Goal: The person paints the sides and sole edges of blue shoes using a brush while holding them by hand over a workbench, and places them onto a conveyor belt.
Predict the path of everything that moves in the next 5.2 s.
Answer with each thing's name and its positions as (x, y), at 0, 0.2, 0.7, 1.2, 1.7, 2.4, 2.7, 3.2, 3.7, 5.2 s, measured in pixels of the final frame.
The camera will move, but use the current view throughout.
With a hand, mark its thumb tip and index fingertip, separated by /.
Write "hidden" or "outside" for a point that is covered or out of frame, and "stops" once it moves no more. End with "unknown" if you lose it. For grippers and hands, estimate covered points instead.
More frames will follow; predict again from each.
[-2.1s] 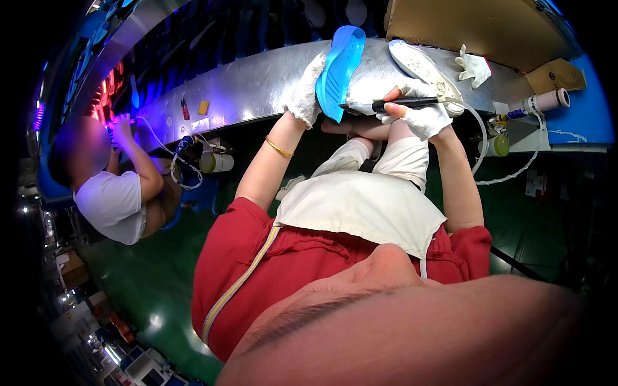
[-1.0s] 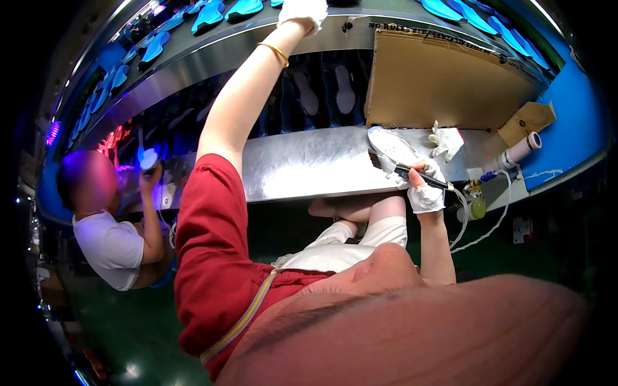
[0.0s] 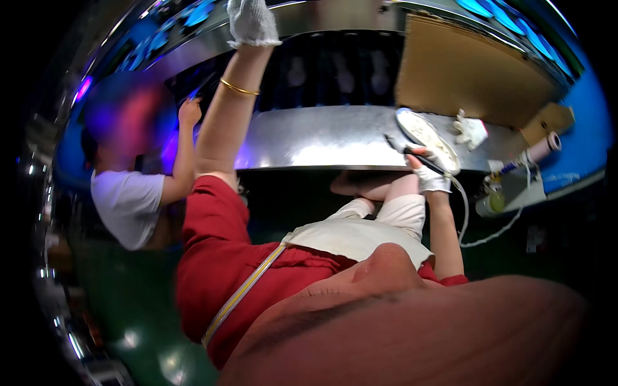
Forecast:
black brush with hose: (415, 154) (416, 154) (388, 152) (381, 156) (365, 183) (382, 167) (381, 160) (381, 160) (379, 162) (396, 148)
blue shoe sole: hidden (311, 90) (344, 176) (357, 171) (347, 172) (340, 134) (328, 118) (347, 115) (367, 122) (367, 160)
left hand: outside (257, 37)/(280, 32) (316, 132)/(357, 134) (326, 133)/(362, 135) (320, 129)/(359, 137) (310, 129)/(353, 122) (295, 122)/(350, 106) (311, 118)/(361, 104) (366, 105)/(374, 116) (354, 133)/(379, 140)
right hand: (407, 158)/(413, 152) (411, 154)/(417, 147) (380, 151)/(385, 147) (367, 157)/(372, 148) (361, 187)/(365, 179) (371, 170)/(373, 165) (378, 163)/(379, 158) (376, 168)/(377, 162) (374, 169)/(374, 165) (385, 147)/(391, 141)

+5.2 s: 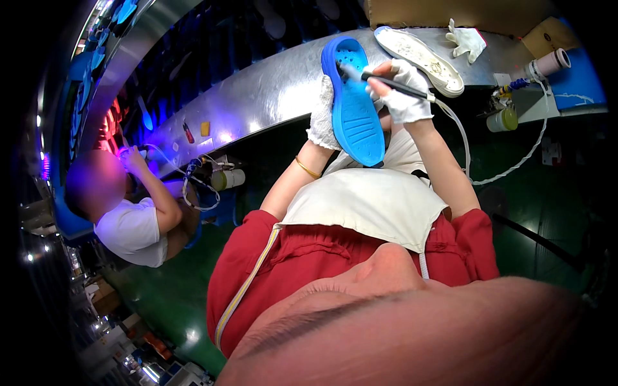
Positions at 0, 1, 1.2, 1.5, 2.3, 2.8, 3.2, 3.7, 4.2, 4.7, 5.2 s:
black brush with hose: (384, 82) (376, 117) (393, 95) (374, 112) (373, 114) (365, 105) (377, 86) (377, 96) (358, 109) (391, 30) (397, 44)
blue shoe sole: (352, 102) (324, 77) (333, 70) (325, 62) (326, 54) (344, 52) (361, 68) (337, 49) (334, 57) (347, 69) (336, 63)
left hand: (327, 76)/(360, 73) (282, 56)/(323, 47) (280, 76)/(332, 55) (275, 74)/(324, 51) (275, 53)/(322, 41) (306, 32)/(342, 42) (344, 42)/(359, 57) (297, 45)/(337, 40) (297, 62)/(336, 53) (310, 70)/(356, 63) (306, 68)/(344, 59)
right hand: (370, 85)/(375, 74) (365, 122)/(364, 115) (380, 99)/(380, 93) (360, 118)/(361, 113) (361, 124)/(361, 117) (364, 109)/(358, 107) (374, 101)/(369, 94) (361, 99)/(363, 93) (344, 120)/(346, 106) (380, 29)/(381, 24) (394, 51)/(396, 48)

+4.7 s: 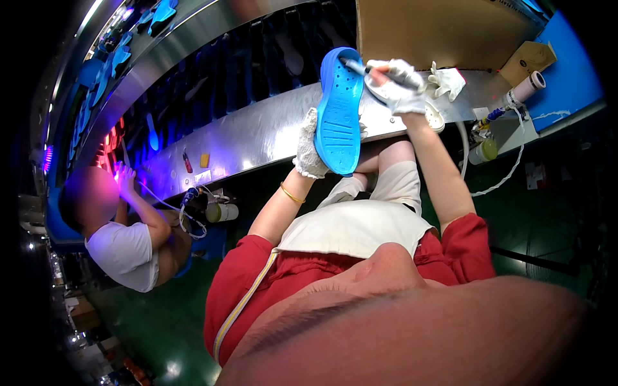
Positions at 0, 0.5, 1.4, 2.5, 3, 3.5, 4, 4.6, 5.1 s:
black brush with hose: (379, 75) (383, 88) (410, 107) (396, 120) (385, 133) (353, 128) (354, 159) (359, 158) (352, 150)
blue shoe sole: hidden hidden hidden hidden (311, 174) (342, 154) (329, 159) (317, 131) (285, 112)
left hand: (309, 110)/(348, 106) (306, 108)/(338, 102) outside outside (268, 117)/(313, 118) (294, 123)/(334, 109) (285, 124)/(325, 119) (278, 132)/(326, 115) (243, 124)/(299, 81)
right hand: (369, 75)/(370, 70) (381, 94)/(382, 91) (402, 112)/(409, 107) (388, 124)/(391, 117) (375, 134)/(379, 128) (344, 132)/(348, 124) (345, 168)/(347, 155) (351, 161)/(352, 155) (351, 150)/(349, 143)

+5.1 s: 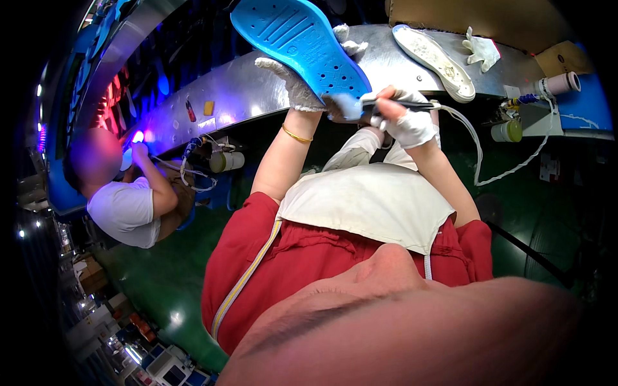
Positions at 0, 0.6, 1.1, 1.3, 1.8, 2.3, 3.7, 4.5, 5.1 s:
black brush with hose: (380, 104) (385, 97) (382, 91) (383, 87) (396, 82) (404, 87) (398, 98) (391, 100) (391, 101)
blue shoe sole: (303, 54) (346, 49) (354, 53) (354, 55) (348, 51) (344, 85) (344, 65) (344, 45) (354, 41)
left hand: (252, 67)/(322, 21) (293, 55)/(359, 30) (352, 20)/(365, 35) (357, 24)/(360, 35) (347, 19)/(355, 32) (322, 67)/(349, 67) (298, 46)/(348, 38) (296, 50)/(340, 34) (307, 26)/(354, 28)
right hand: (379, 105)/(377, 96) (384, 109)/(385, 101) (378, 96)/(373, 92) (380, 98)/(379, 94) (389, 89)/(389, 84) (394, 86)/(399, 79) (388, 101)/(389, 93) (379, 107)/(379, 99) (383, 110)/(384, 101)

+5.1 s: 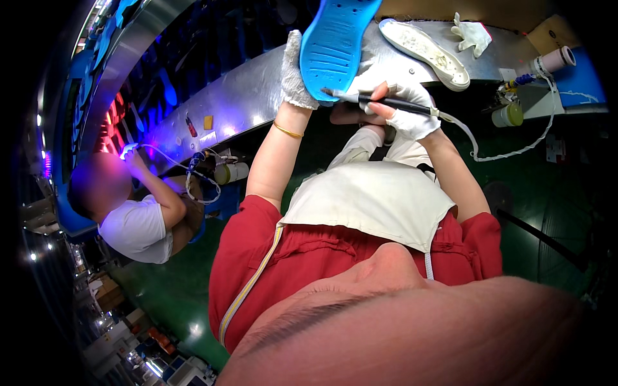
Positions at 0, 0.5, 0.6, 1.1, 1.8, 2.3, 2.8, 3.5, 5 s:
black brush with hose: (379, 99) (385, 85) (380, 79) (375, 96) (392, 58) (382, 88) (410, 69) (454, 77) (409, 95)
blue shoe sole: (335, 43) (366, 60) (366, 60) (342, 45) (350, 54) (336, 53) (336, 52) hidden hidden
left hand: (286, 35)/(334, 30) (352, 33)/(366, 51) (351, 34)/(365, 50) (299, 45)/(340, 36) (304, 56)/(357, 48) (298, 57)/(347, 48) (304, 56)/(340, 46) unknown
right hand: (371, 110)/(371, 101) (375, 98)/(370, 96) (375, 92)/(371, 88) (359, 100)/(360, 93) (380, 59)/(378, 52) (371, 95)/(371, 86) (401, 67)/(395, 68) (438, 76)/(446, 71) (396, 95)/(402, 89)

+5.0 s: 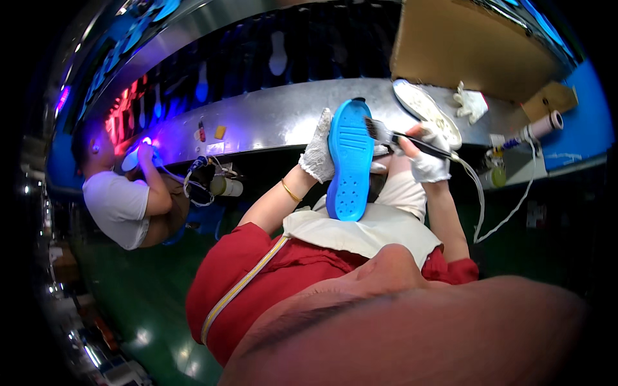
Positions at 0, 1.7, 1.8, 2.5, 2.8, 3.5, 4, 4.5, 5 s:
black brush with hose: (410, 142) (371, 143) (371, 144) (376, 131) (374, 130) (381, 126) (398, 112) (395, 118) (379, 144)
blue shoe sole: (351, 159) (337, 100) (336, 98) (339, 81) (356, 89) (353, 99) (328, 70) (363, 133) (351, 119)
left hand: (320, 109)/(369, 119) (303, 97)/(357, 92) (299, 97)/(357, 90) (306, 91)/(353, 71) (340, 75)/(363, 80) (364, 76)/(363, 85) (288, 59)/(330, 58) (341, 107)/(368, 107) (323, 96)/(357, 95)
right hand: (401, 141)/(406, 137) (362, 143)/(363, 137) (361, 143)/(362, 137) (371, 141)/(370, 135) (372, 138)/(372, 134) (373, 136)/(375, 127) (388, 119)/(394, 114) (382, 121)/(388, 115) (369, 144)/(370, 134)

